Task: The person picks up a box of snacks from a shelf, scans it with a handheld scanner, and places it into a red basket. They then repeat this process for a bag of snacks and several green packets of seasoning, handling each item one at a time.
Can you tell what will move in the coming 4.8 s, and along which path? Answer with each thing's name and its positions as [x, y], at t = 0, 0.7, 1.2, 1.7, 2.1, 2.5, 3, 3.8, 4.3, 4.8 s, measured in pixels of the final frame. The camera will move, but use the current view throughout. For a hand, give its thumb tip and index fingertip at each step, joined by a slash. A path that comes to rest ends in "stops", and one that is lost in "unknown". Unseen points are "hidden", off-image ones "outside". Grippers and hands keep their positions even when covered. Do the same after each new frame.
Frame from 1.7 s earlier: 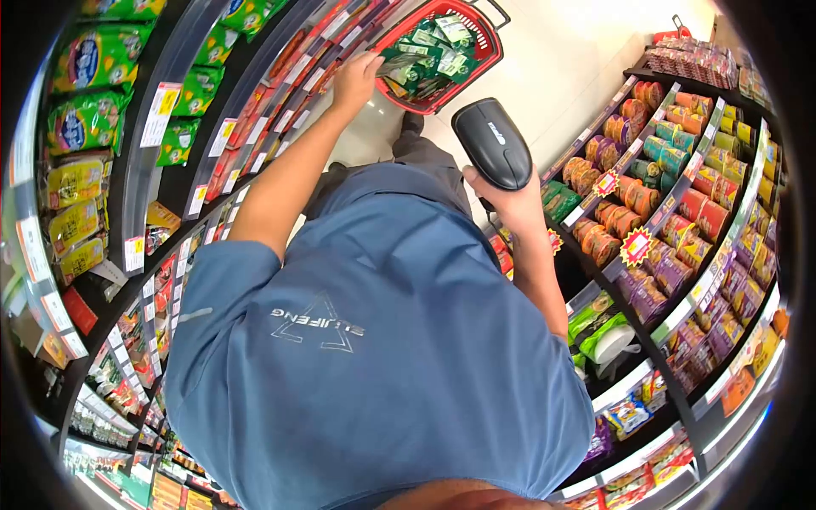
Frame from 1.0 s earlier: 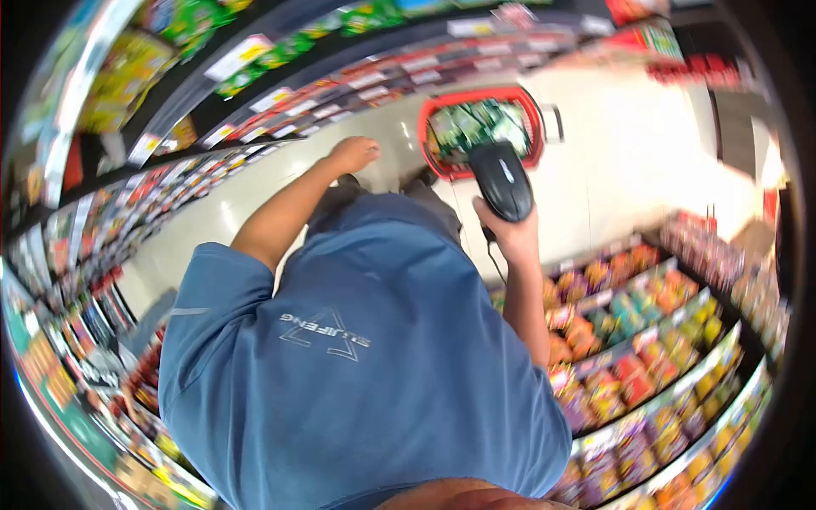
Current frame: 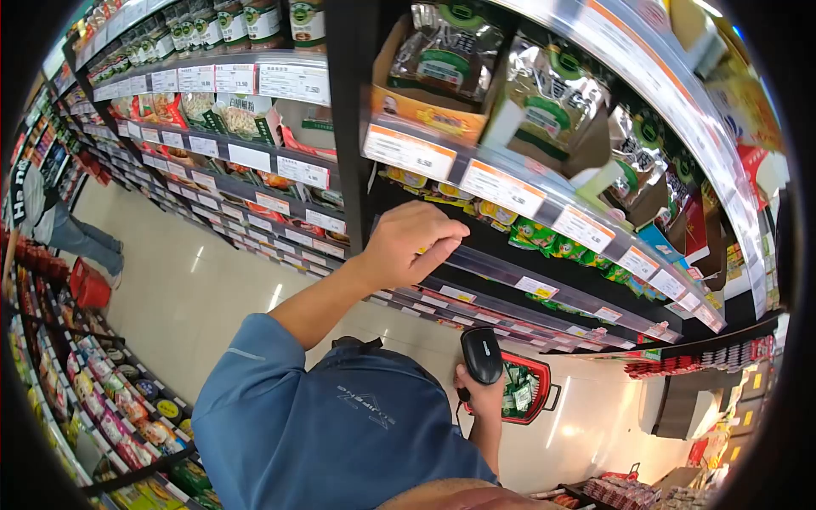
black handheld barcode scanner: [481, 356] [442, 349] [429, 369] [438, 424] [410, 451] [421, 456] [356, 497] [364, 482] [323, 474] [281, 462]
red shopping basket: [513, 388] [513, 388] [513, 388] [513, 388] [513, 388] [513, 388] [513, 388] [487, 389] [425, 371] [364, 350]
left hand: [454, 242]/[460, 235] [399, 204]/[405, 200] [394, 287]/[400, 283] [297, 348]/[302, 351] [337, 345]/[336, 347] [343, 359]/[339, 359] [428, 380]/[431, 375] [454, 382]/[447, 378] [380, 363]/[373, 360] [315, 336]/[307, 329]
right hand: [459, 370]/[465, 367] [417, 362]/[425, 360] [402, 383]/[415, 377] [423, 430]/[429, 435] [396, 457]/[398, 462] [407, 458]/[407, 464] [345, 491]/[346, 493] [355, 478]/[354, 484] [311, 468]/[312, 473] [267, 456]/[271, 462]

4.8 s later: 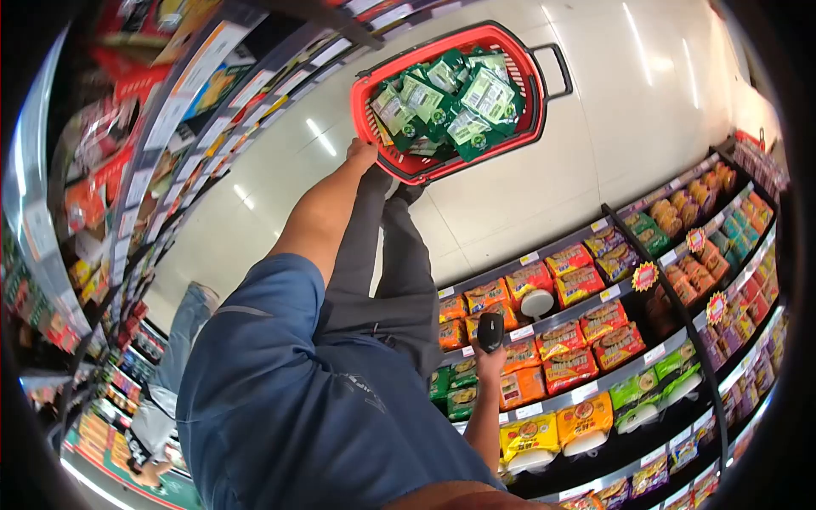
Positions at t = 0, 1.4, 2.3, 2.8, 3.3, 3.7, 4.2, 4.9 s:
black handheld barcode scanner: [490, 331] hidden hidden [426, 270] [419, 259] [422, 259] [428, 271] [424, 233]
red shopping basket: [449, 103] [381, 140] stops
left hand: [377, 144]/[361, 146] [227, 220]/[230, 221] [244, 238]/[246, 232] [222, 229]/[226, 226] [219, 243]/[226, 244] [225, 232]/[234, 232] [221, 232]/[226, 224] unknown
right hand: [472, 342]/[480, 340] [435, 291]/[443, 293] [460, 293]/[469, 298] [410, 280]/[423, 282] [400, 274]/[418, 271] [408, 275]/[423, 278] [416, 287]/[428, 289] [409, 258]/[428, 253]

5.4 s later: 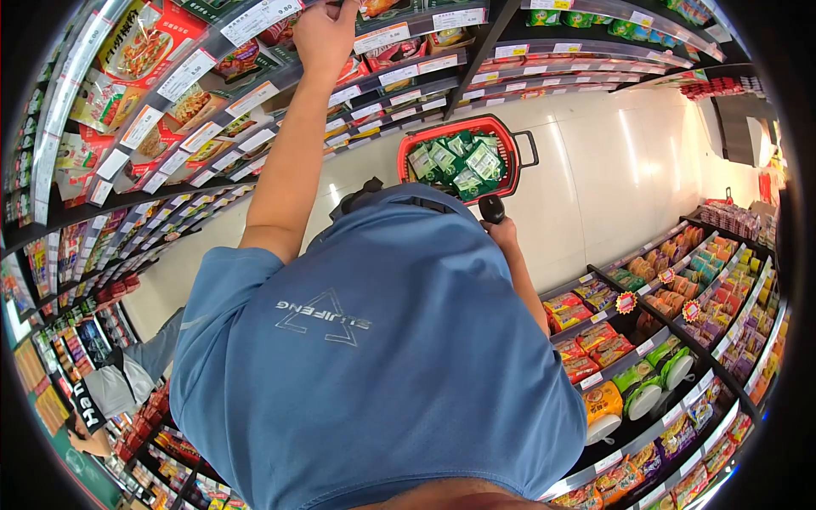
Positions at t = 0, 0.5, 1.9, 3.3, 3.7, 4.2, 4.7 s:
black handheld barcode scanner: [491, 209] [492, 208] [491, 197] [489, 188] [495, 196] [479, 210] [480, 209]
green seasoning packet with orange picture and yellow back label: [381, 6] outside [421, 91] [438, 73] [433, 94] [371, 114] [384, 116]
left hand: outside/[337, 21] outside/[358, 14] [403, 56]/[420, 67] [388, 58]/[403, 61] [386, 67]/[408, 65] [415, 73]/[423, 88] [417, 83]/[425, 94]
right hand: [481, 222]/[490, 224] [481, 220]/[490, 221] [470, 226]/[479, 200] [464, 214]/[473, 195] [468, 222]/[477, 205] [458, 245]/[467, 212] [465, 243]/[470, 216]

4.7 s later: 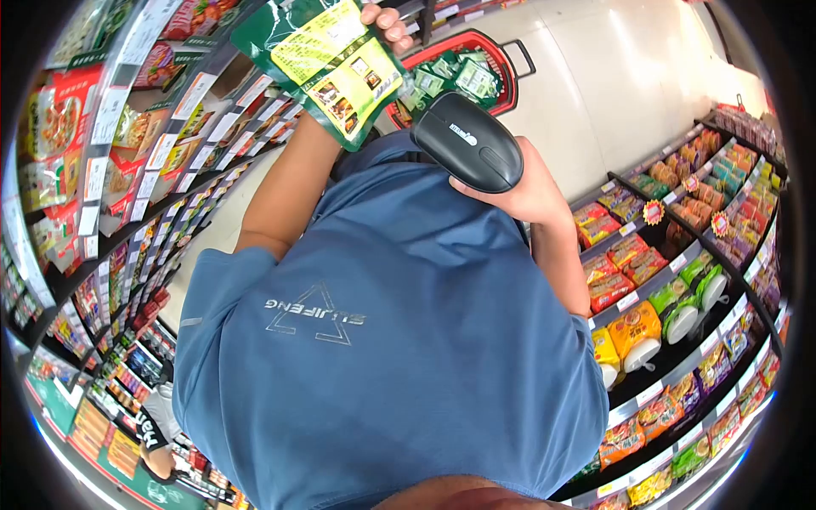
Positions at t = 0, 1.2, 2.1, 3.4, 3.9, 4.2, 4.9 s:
black handheld barcode scanner: [468, 143] [501, 122] [479, 124] [481, 122] [514, 136] [513, 158] [515, 193]
green seasoning packet with orange picture and yellow back label: [324, 64] [428, 99] [428, 99] [428, 99] [428, 99] [428, 99] [440, 97]
left hand: [350, 14]/[364, 23] [340, 19]/[335, 14] outside outside outside [397, 73]/[390, 68] [427, 104]/[421, 106]
right hand: [457, 188]/[457, 153] [482, 151]/[494, 150] [462, 158]/[468, 140] [467, 156]/[471, 139] [500, 158]/[507, 158] [505, 179]/[509, 174] [506, 204]/[510, 203]

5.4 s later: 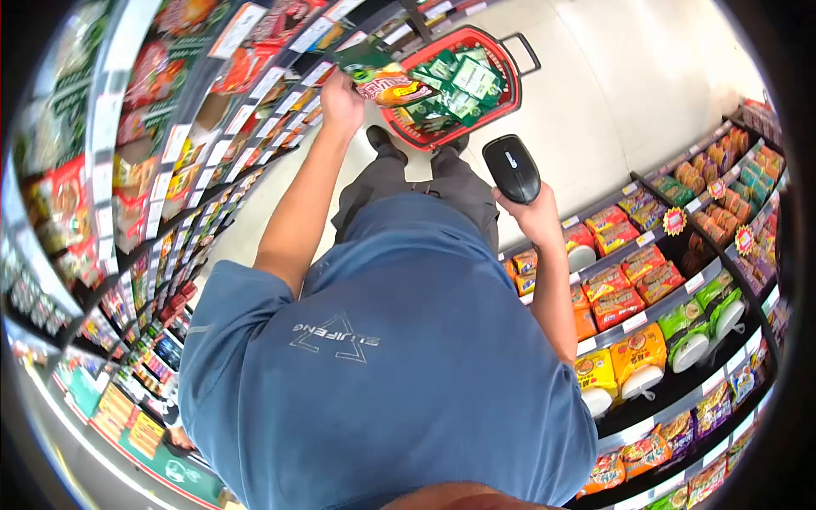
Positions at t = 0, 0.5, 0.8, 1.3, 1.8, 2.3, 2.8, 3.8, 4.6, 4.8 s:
black handheld barcode scanner: [511, 168] [457, 208] [477, 181] [458, 155] [242, 90] [238, 43] [249, 29] [373, 94] [455, 125] [462, 128]
green seasoning packet with orange picture and yellow back label: [386, 79] [278, 175] [310, 94] [146, 58] [172, 67] [196, 15] [214, 13] outside outside outside
left hand: [351, 68]/[357, 58] [292, 97]/[291, 124] [247, 69]/[273, 59] [132, 105]/[116, 101] [147, 88]/[132, 99] [165, 60]/[152, 51] [174, 56]/[167, 48] [184, 22]/[175, 47] outside outside
right hand: [496, 196]/[504, 187] [454, 256]/[454, 226] [463, 226]/[468, 196] [446, 202]/[451, 167] [266, 87]/[228, 67] [263, 37]/[235, 14] [269, 48]/[240, 15] [394, 119]/[373, 74] [467, 153]/[466, 123] [472, 159]/[472, 126]

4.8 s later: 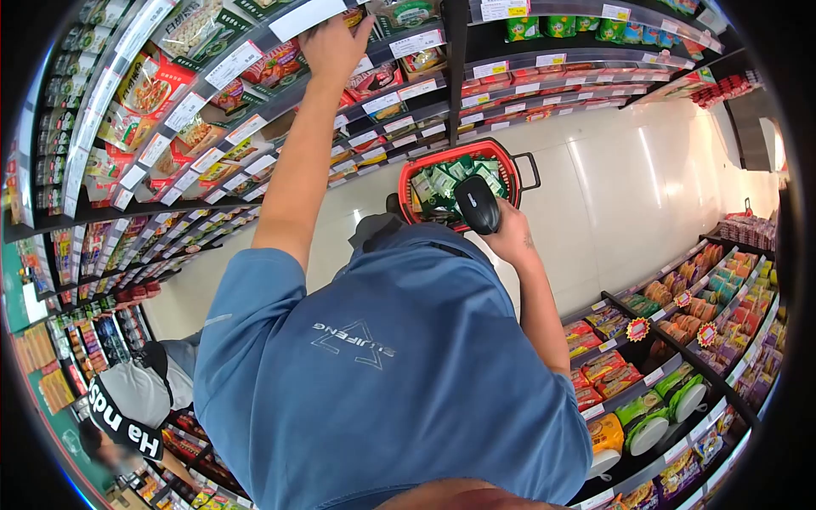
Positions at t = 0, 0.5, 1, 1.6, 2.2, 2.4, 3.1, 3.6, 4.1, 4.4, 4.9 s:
black handheld barcode scanner: [477, 204] [483, 210] [474, 207] [496, 303] [553, 270] [541, 271] [567, 243] [558, 279] [571, 270] [606, 207] [668, 154]
green seasoning packet with orange picture and yellow back label: [353, 20] [325, 40] [325, 40] [325, 40] [325, 40] [325, 40] hidden hidden hidden hidden hidden
clear and green seasoning packet: hidden hidden hidden hidden hidden hidden [514, 150] [512, 148] [515, 147] [565, 142] [645, 82]
left hand: [372, 20]/[336, 7] [309, 23]/[303, 32] [305, 53]/[289, 57] [376, 181]/[373, 181] [392, 192]/[387, 195] [394, 192]/[387, 196] [439, 160]/[430, 165] [512, 160]/[499, 161] [512, 160]/[504, 159] [548, 133]/[547, 127] [615, 62]/[625, 63]
right hand: [479, 228]/[484, 204] [487, 230]/[490, 211] [474, 229]/[483, 211] [481, 307]/[484, 313] [538, 274]/[541, 279] [526, 277]/[530, 283] [553, 245]/[556, 255] [550, 280]/[552, 287] [564, 271]/[566, 278] [601, 216]/[604, 215] [657, 163]/[658, 157]

